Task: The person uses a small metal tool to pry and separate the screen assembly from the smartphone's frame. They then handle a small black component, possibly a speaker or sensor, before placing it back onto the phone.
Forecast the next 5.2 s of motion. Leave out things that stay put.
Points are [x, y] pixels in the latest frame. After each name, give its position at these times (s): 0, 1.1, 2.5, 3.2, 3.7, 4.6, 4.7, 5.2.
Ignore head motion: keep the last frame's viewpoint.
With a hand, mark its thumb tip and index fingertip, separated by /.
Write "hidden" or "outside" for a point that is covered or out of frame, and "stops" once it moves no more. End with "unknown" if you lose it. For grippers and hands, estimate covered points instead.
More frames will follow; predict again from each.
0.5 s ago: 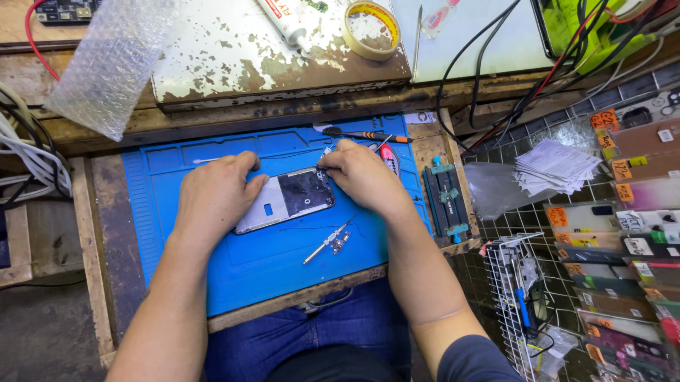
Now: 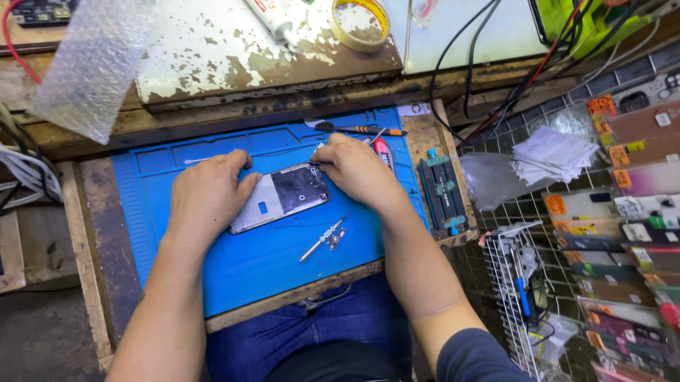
right hand: [324, 168]/[316, 162] [319, 166]/[309, 158] [317, 163]/[304, 155] [319, 161]/[306, 154] [306, 167]/[292, 160] [302, 170]/[288, 164] [295, 172]/[282, 168] [293, 170]/[282, 166]

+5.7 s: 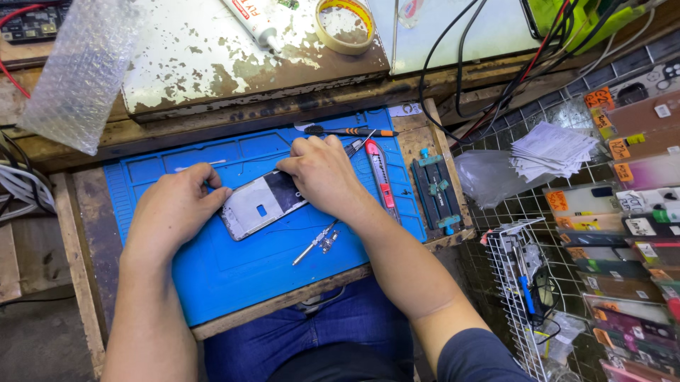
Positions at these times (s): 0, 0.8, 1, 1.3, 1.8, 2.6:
left hand: [227, 195]/[214, 192] [233, 191]/[218, 196] [225, 197]/[211, 203] [223, 195]/[210, 202] [225, 194]/[211, 201] [231, 161]/[237, 169]
right hand: [293, 173]/[281, 170] [272, 185]/[259, 183] [282, 179]/[268, 177] [272, 184]/[260, 179] [245, 198]/[235, 190] [271, 178]/[251, 172]

